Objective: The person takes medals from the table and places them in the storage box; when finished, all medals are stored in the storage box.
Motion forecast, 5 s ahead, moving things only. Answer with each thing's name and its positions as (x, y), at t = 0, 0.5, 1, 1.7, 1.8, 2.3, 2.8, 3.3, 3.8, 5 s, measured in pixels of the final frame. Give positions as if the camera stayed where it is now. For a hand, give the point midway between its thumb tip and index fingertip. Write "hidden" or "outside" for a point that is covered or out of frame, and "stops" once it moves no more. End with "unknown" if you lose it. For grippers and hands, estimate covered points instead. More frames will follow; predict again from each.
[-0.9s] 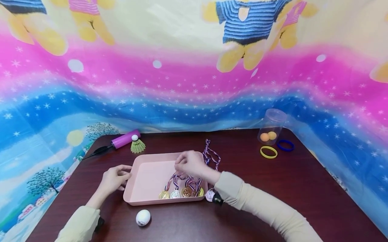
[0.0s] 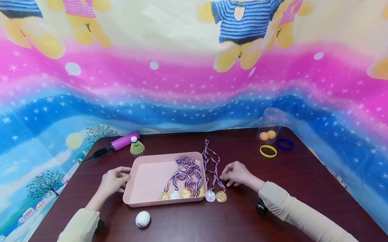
gold medal with striped ribbon: (221, 197) (221, 197) (221, 198) (224, 192) (225, 192) (229, 188) (226, 167) (217, 157) (189, 156) (160, 186)
right hand: (218, 176) (216, 183) (217, 183) (221, 180) (222, 180) (222, 172) (223, 152) (213, 140) (182, 139) (157, 171)

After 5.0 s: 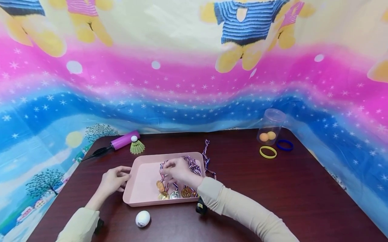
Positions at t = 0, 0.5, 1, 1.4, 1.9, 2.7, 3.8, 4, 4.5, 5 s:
gold medal with striped ribbon: (161, 186) (153, 197) stops
right hand: (158, 171) (151, 185) (151, 181) (150, 180) (149, 182) (154, 174) (214, 177) (212, 181) (208, 184) (209, 186)

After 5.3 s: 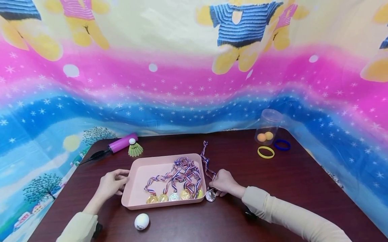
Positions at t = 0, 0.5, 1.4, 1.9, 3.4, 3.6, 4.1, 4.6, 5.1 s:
silver medal with striped ribbon: (210, 196) (212, 196) (221, 190) (217, 170) (164, 142) (157, 143) (154, 152) (156, 170) (149, 186)
right hand: (209, 186) (212, 184) (216, 177) (214, 159) (161, 127) (154, 129) (153, 139) (154, 157) (149, 174)

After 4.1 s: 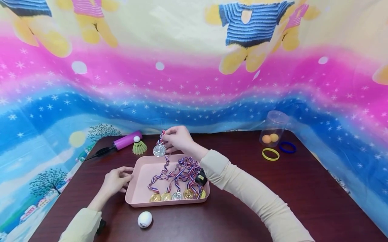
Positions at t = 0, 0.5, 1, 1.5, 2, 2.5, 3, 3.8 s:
silver medal with striped ribbon: (159, 151) (160, 169) (153, 184) (146, 196) (145, 198) stops
right hand: (158, 138) (159, 156) (153, 172) (146, 184) (144, 188) (142, 189) (144, 189) (153, 185)

